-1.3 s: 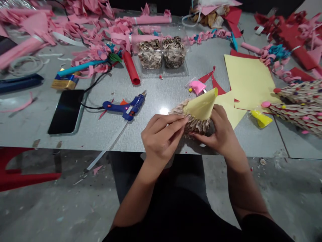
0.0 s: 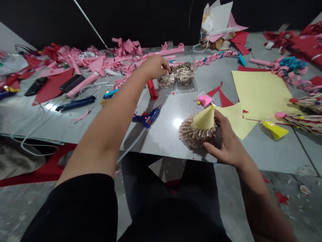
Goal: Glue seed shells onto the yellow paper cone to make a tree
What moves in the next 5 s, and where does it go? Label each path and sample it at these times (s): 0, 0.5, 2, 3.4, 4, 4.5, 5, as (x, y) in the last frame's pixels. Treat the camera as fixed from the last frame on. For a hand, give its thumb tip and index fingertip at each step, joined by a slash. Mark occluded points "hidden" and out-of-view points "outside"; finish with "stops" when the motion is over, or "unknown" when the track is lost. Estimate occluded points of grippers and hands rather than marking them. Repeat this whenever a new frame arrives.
left hand: (171, 73)/(169, 73) (173, 74)/(170, 73) (191, 130)/(198, 129) (181, 71)/(174, 72) (180, 62)/(166, 65) (182, 131)/(189, 129) (190, 135)/(195, 133)

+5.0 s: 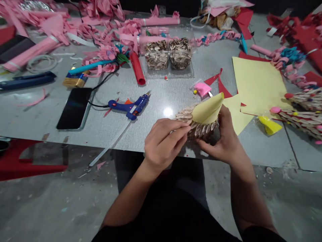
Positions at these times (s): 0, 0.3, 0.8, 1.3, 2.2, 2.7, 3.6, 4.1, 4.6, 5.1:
yellow paper cone covered with seed shells: (202, 118) (202, 117) (203, 117) (202, 117) (197, 122) (191, 121) (189, 121) (186, 124) stops
left hand: (186, 131)/(193, 131) (186, 132)/(193, 136) (188, 129)/(191, 137) (182, 134)/(190, 136) (201, 148)/(181, 107) (191, 151)/(174, 105) (176, 130)/(165, 108) (168, 124)/(163, 110) (182, 134)/(178, 109) (186, 142)/(172, 99)
right hand: (197, 138)/(211, 101) (197, 138)/(210, 101) (196, 138)/(210, 102) (195, 137)/(212, 100) (200, 144)/(218, 109) (194, 143)/(216, 105) (195, 144)/(202, 123) (197, 144)/(204, 114) (188, 141)/(202, 113) (195, 145)/(202, 107)

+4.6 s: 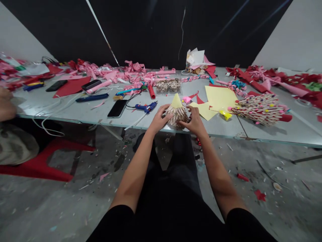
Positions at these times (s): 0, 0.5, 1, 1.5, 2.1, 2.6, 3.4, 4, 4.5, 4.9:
yellow paper cone covered with seed shells: (177, 112) (176, 112) (177, 110) (175, 110) (174, 106) (175, 102) stops
blue hot glue gun: (148, 108) (148, 108) (148, 108) (148, 108) (150, 107) (149, 85) (158, 100) (157, 97) stops
left hand: (173, 115)/(172, 106) (176, 120)/(169, 101) (177, 124)/(168, 99) (154, 119)/(146, 100) (143, 111)/(147, 108) (152, 88)/(152, 91) (158, 102)/(160, 101) (158, 100)/(158, 98) (158, 99)/(158, 99) (158, 97)/(157, 99)
right hand: (177, 122)/(184, 107) (182, 124)/(184, 105) (180, 123)/(184, 107) (180, 120)/(185, 103) (170, 118)/(178, 97) (172, 113)/(177, 92) (173, 113)/(177, 94) (173, 113)/(178, 96) (175, 113)/(178, 95) (176, 115)/(177, 95)

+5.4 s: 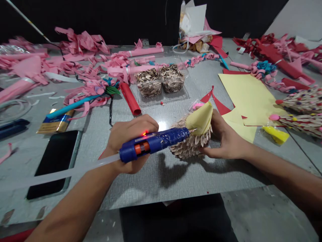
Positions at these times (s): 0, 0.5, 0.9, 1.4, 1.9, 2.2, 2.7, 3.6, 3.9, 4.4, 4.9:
yellow paper cone covered with seed shells: (194, 132) (194, 134) (192, 136) (193, 136) (194, 141) (194, 142) (196, 140) (196, 139) stops
blue hot glue gun: (153, 143) (148, 132) (147, 139) (145, 132) (144, 141) (144, 144) (144, 136) (147, 134) (147, 146) (144, 143) (149, 146)
left hand: (158, 144)/(155, 143) (152, 134)/(149, 138) (155, 144)/(153, 140) (150, 135)/(146, 139) (154, 147)/(151, 144) (153, 149)/(148, 147) (149, 139)/(143, 142) (154, 139)/(146, 142) (159, 149)/(149, 148) (156, 146)/(147, 146) (159, 143)/(152, 143)
right hand: (198, 153)/(195, 109) (202, 155)/(194, 109) (204, 150)/(195, 108) (204, 151)/(195, 109) (202, 145)/(198, 111) (211, 150)/(200, 114) (200, 159)/(199, 112) (208, 157)/(199, 108) (209, 154)/(201, 105) stops

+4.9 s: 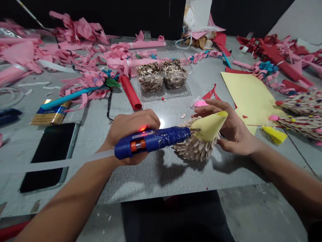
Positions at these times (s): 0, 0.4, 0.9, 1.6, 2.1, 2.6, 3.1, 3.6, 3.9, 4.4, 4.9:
yellow paper cone covered with seed shells: (201, 136) (201, 137) (201, 136) (202, 136) (198, 132) (195, 130) (199, 127) (200, 129) (199, 130) (199, 133) (201, 132)
blue hot glue gun: (152, 141) (151, 144) (150, 137) (153, 140) (154, 146) (166, 160) (162, 163) (144, 122) (138, 106) (144, 126) (144, 126)
left hand: (162, 138)/(155, 138) (159, 142)/(151, 142) (156, 133)/(150, 138) (158, 137)/(155, 139) (155, 141)/(156, 143) (160, 136)/(161, 146) (150, 142)/(157, 147) unknown
right hand: (212, 151)/(206, 103) (211, 162)/(204, 106) (205, 158)/(202, 107) (209, 155)/(202, 105) (200, 151)/(201, 107) (187, 152)/(199, 111) (189, 149)/(204, 110) (198, 147)/(205, 107) (197, 149)/(204, 107) (195, 150)/(203, 110) (195, 149)/(204, 110)

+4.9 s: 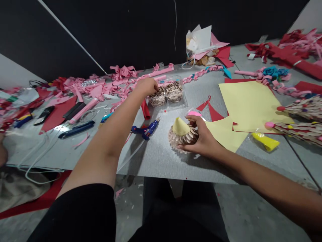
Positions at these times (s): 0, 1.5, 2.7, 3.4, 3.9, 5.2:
left hand: (157, 94)/(158, 93) (173, 145)/(179, 147) (153, 91)/(155, 90) (160, 93)/(160, 91) (153, 108)/(155, 108) (163, 146)/(170, 142)

